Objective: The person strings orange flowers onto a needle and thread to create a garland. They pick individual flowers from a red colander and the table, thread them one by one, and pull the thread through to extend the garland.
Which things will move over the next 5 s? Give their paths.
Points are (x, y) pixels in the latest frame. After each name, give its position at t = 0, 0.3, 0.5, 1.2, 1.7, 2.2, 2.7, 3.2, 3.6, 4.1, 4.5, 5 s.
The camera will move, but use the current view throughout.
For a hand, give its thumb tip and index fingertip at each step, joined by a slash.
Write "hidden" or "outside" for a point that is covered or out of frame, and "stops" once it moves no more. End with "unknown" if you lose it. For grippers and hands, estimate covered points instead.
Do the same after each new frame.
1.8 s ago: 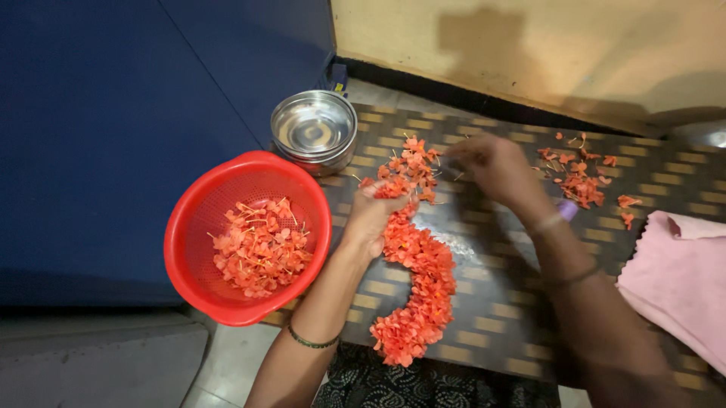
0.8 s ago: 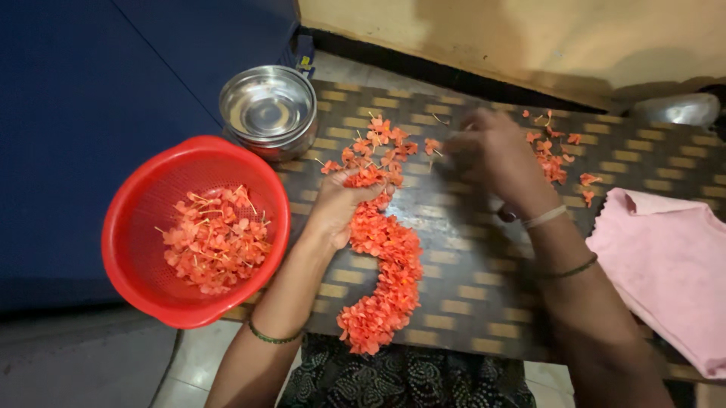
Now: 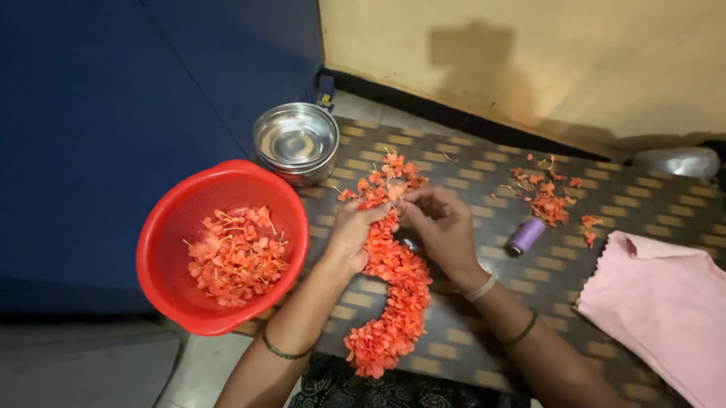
small dark orange flower: hidden hidden hidden hidden hidden (449, 185) (467, 179) (462, 178) (458, 176) (451, 173) stops
left hand: (389, 205)/(391, 197) (387, 204)/(388, 194) (387, 204)/(390, 193) (383, 215)/(387, 197) (388, 222)/(392, 207) (387, 219)/(389, 205) (388, 215)/(390, 202) (387, 215)/(389, 199) (387, 210)/(390, 194) (388, 207)/(390, 191) (386, 213)/(386, 195) (382, 204)/(381, 193)
right hand: (405, 207)/(408, 201) (411, 196)/(410, 187) (397, 205)/(401, 198) (452, 160)/(456, 152) (447, 210)/(438, 204) (445, 183)/(444, 177) (463, 197)/(472, 195) (421, 179)/(423, 177) (427, 190)/(428, 182) (394, 209)/(394, 198) (435, 181)/(428, 171) (430, 194)/(421, 189)

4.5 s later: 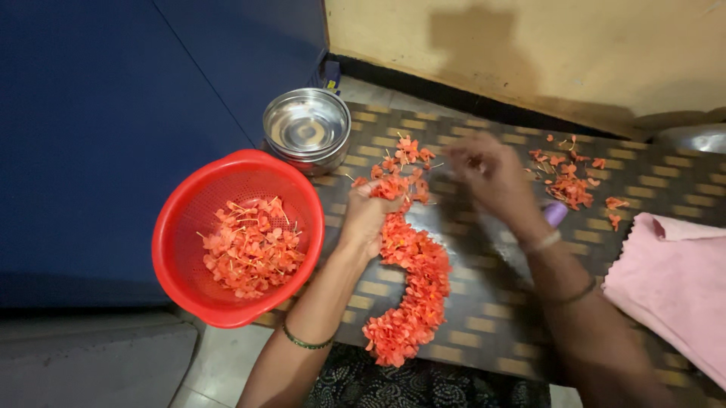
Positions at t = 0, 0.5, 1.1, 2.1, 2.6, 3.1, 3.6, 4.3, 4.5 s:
small dark orange flower: (473, 156) (473, 156) (473, 156) (479, 157) (480, 143) (408, 181) hidden hidden hidden
right hand: (454, 164)/(446, 155) (449, 178)/(439, 173) (419, 202)/(411, 171) (483, 157)/(480, 154) (472, 145)/(473, 147) (422, 187)/(417, 179) (414, 194)/(412, 182) (411, 190)/(410, 180) (412, 188)/(412, 178)

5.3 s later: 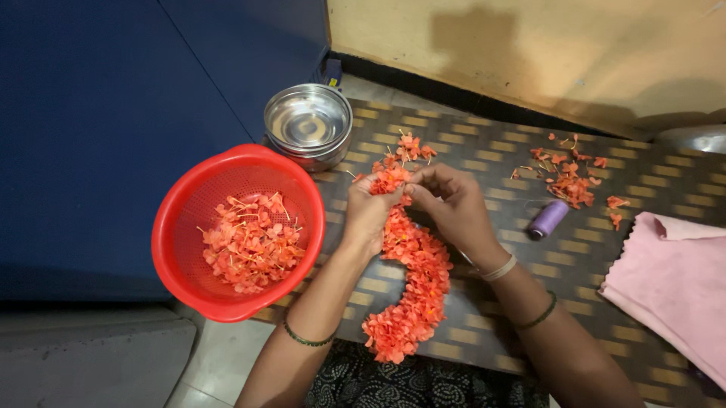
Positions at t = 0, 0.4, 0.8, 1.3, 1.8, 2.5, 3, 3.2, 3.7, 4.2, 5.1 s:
small orange flower: hidden hidden hidden hidden hidden (558, 178) (558, 178) (558, 178) (506, 177) (434, 181) hidden
left hand: (403, 186)/(404, 175) (404, 190)/(403, 175) (411, 200)/(411, 180) (397, 216)/(411, 198) (395, 216)/(409, 197) (401, 213)/(412, 193) (405, 215)/(414, 197) (404, 214)/(415, 195) (406, 204)/(415, 183) (402, 199)/(409, 176) (406, 206)/(409, 189)
right hand: (410, 190)/(409, 184) (413, 186)/(412, 177) (421, 189)/(424, 181) (444, 192)/(443, 192) (485, 166)/(485, 156) (551, 147)/(544, 139) (517, 176)/(505, 155) (520, 183)/(514, 164) (489, 188)/(488, 183) (440, 181)/(441, 139) (417, 190)/(432, 139)

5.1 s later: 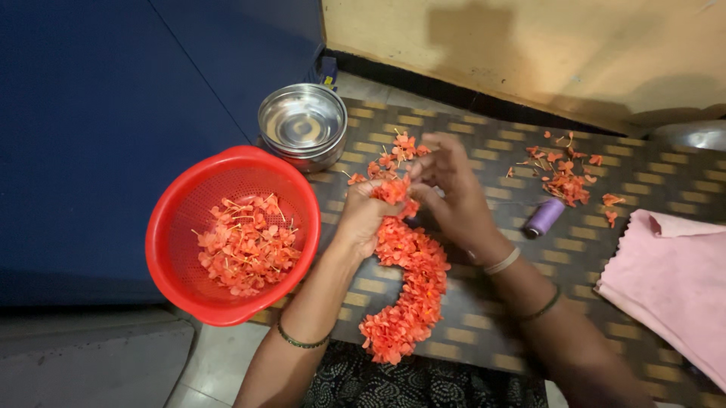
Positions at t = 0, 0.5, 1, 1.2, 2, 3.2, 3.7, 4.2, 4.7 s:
left hand: (403, 206)/(406, 188) (391, 212)/(403, 193) (392, 201)/(396, 181) (397, 194)/(397, 176) (385, 206)/(391, 178) (390, 200)/(395, 178) (392, 193)/(392, 172) (386, 187)/(384, 170) (393, 201)/(396, 179)
right hand: (413, 190)/(427, 138) (465, 183)/(467, 177) (437, 176)/(441, 173) (420, 189)/(419, 188) (425, 191)/(413, 181) (442, 154)/(442, 149) (406, 186)/(402, 178) (398, 197)/(386, 172) (425, 171)/(413, 192)

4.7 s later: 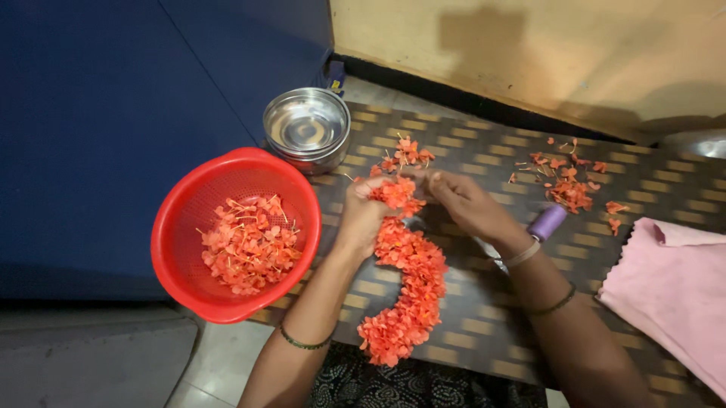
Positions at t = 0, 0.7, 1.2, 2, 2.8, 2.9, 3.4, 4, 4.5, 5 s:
thin thread: hidden hidden hidden hidden (435, 184) (443, 186) (440, 218) (434, 216) (441, 199) (450, 178)
left hand: (398, 205)/(402, 184) (390, 191)/(382, 174) (414, 217)/(430, 198) (410, 206)/(420, 182) (402, 211)/(411, 190) (402, 214)/(410, 196) (405, 223)/(426, 213) (394, 216)/(411, 205) (419, 199)/(409, 178) (413, 204)/(414, 196)
right hand: (430, 177)/(418, 197) (408, 214)/(406, 206) (443, 195)/(436, 193) (483, 163)/(444, 189) (520, 146)/(440, 174) (523, 145)/(440, 177) (510, 154)/(424, 195) (491, 160)/(419, 191) (473, 166)/(424, 186) (493, 158)/(482, 164)

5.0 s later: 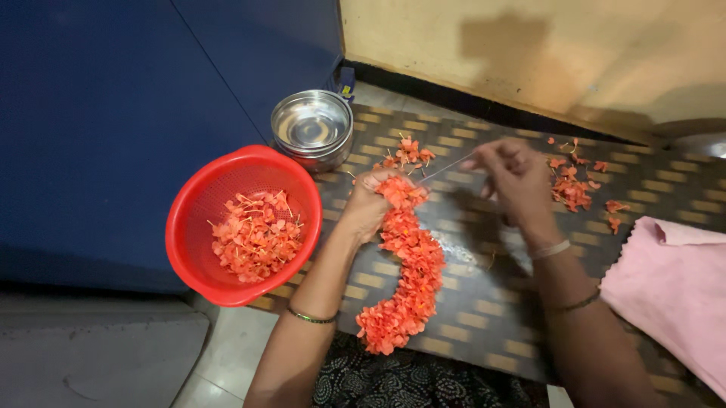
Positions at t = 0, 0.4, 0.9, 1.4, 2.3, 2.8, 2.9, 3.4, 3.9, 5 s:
left hand: (410, 195)/(410, 187) (411, 197)/(409, 191) (406, 195)/(409, 182) (411, 208)/(415, 199) (391, 182)/(392, 177) (397, 186)/(401, 174) (397, 186)/(400, 179) (399, 190)/(403, 182) (397, 193)/(401, 183) (392, 176)/(395, 171)
right hand: (484, 149)/(475, 155) (541, 157)/(546, 157) (520, 254)/(506, 247) (532, 170)/(528, 167) (410, 172)/(409, 172) (407, 180)/(406, 173) (408, 183)/(406, 176) (399, 159)/(395, 158) (417, 145)/(406, 129) (441, 139)/(439, 134)

